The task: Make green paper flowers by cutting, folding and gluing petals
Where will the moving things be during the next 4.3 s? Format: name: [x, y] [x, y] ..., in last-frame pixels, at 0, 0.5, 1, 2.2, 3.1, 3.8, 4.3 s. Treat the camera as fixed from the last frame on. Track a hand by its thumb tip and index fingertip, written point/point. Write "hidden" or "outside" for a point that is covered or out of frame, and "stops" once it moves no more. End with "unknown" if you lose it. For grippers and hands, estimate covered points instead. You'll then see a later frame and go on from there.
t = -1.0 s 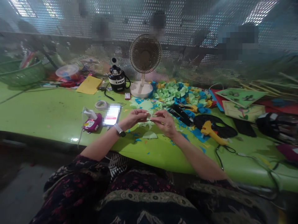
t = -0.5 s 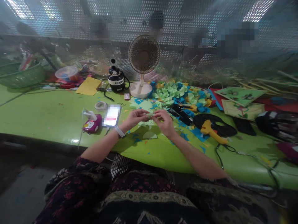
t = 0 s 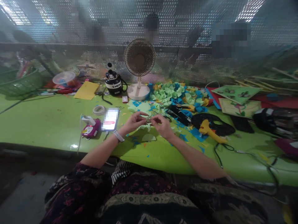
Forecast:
left hand: [148, 121]/[147, 116] [148, 122]/[148, 117] [149, 123]/[148, 117] [149, 123]/[148, 114] [148, 123]/[148, 114] [149, 123]/[148, 115] [151, 124]/[147, 126]

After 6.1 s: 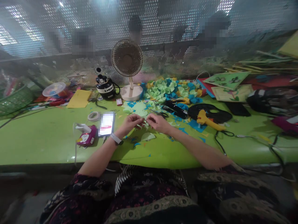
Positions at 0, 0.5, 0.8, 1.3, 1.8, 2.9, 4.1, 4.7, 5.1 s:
small folded light green paper flower: [144, 119] [144, 118] [142, 116] [141, 115] [139, 114] stops
black-handled scissors: [161, 114] [161, 114] [161, 114] [160, 114] [154, 113] [144, 118] stops
left hand: [145, 119]/[141, 121] [145, 118]/[142, 119] [143, 116]/[141, 118] [142, 115]/[139, 116] [140, 113]/[138, 115] stops
right hand: [146, 121]/[148, 122] [145, 119]/[147, 121] [153, 118]/[156, 118] [162, 119]/[164, 117] [153, 116]/[157, 114] [143, 124]/[149, 123] stops

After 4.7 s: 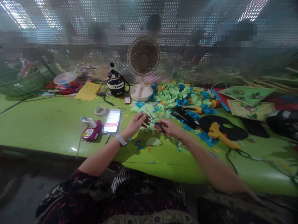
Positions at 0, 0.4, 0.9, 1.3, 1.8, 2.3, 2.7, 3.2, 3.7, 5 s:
black-handled scissors: [156, 123] [157, 123] [157, 123] [156, 123] [156, 123] [156, 123] [156, 123] [157, 123] [157, 124] [162, 119]
left hand: [149, 114]/[148, 119] [149, 114]/[148, 119] [149, 113]/[147, 118] [148, 113]/[146, 118] [149, 114]/[146, 118] [147, 112]/[144, 117] [148, 113]/[145, 117] [148, 113]/[145, 117] [147, 113]/[144, 117] [145, 121]/[144, 120]
right hand: [152, 128]/[158, 128] [152, 127]/[158, 128] [152, 126]/[158, 128] [152, 127]/[158, 129] [152, 127]/[158, 129] [152, 127]/[158, 130] [152, 126]/[158, 129] [152, 126]/[159, 130] [152, 126]/[159, 129] [161, 122]/[165, 123]

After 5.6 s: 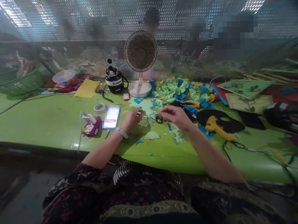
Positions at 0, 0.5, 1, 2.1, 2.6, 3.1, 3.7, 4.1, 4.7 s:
small folded light green paper flower: [142, 114] [144, 114] [145, 112] [147, 116] [147, 115] [147, 115] [150, 119] [152, 120] [153, 121]
light green paper semicircle: [152, 135] [152, 135] [152, 135] [153, 134] [156, 131] [157, 129] [153, 122] hidden hidden
left hand: [143, 114]/[143, 114] [145, 114]/[143, 113] [145, 113]/[144, 111] [148, 115]/[146, 115] [147, 116]/[146, 115] [145, 116]/[146, 115] [149, 121]/[151, 117] [149, 122]/[150, 120] [150, 124]/[151, 123]

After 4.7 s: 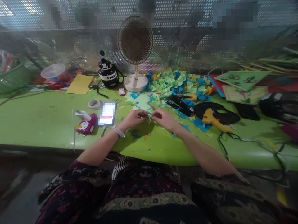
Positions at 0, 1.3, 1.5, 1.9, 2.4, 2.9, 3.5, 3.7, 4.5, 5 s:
left hand: [147, 119]/[148, 118] [149, 117]/[146, 114] [149, 117]/[146, 114] [149, 116]/[147, 113] [149, 116]/[148, 114] [149, 115]/[148, 113] [150, 116]/[148, 112] [150, 116]/[146, 112] [149, 115]/[145, 115] [149, 115]/[144, 114]
right hand: [151, 118]/[152, 118] [150, 113]/[153, 112] [151, 114]/[153, 115] [153, 112]/[155, 114] [153, 111]/[155, 113] [152, 111]/[155, 113] [152, 112]/[153, 107] stops

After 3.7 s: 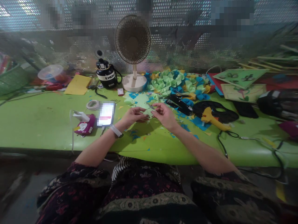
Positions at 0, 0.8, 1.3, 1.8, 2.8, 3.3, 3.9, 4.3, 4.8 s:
small folded light green paper flower: [149, 111] [148, 110] [148, 110] [147, 110] [144, 113] [143, 124] [146, 129] stops
black stapler: [180, 104] [180, 104] [180, 104] [180, 104] [176, 103] [157, 129] [156, 133] stops
left hand: [149, 116]/[145, 112] [148, 115]/[143, 115] [148, 114]/[143, 114] [146, 114]/[142, 114] [142, 112]/[139, 112] [143, 124]/[140, 125] [147, 130]/[142, 128] stops
right hand: [150, 112]/[152, 107] [151, 112]/[151, 107] [150, 112]/[151, 108] [150, 112]/[151, 108] [175, 104]/[176, 98] [161, 130]/[156, 123] [143, 111]/[144, 110] [134, 113]/[139, 111] [134, 115]/[139, 112]

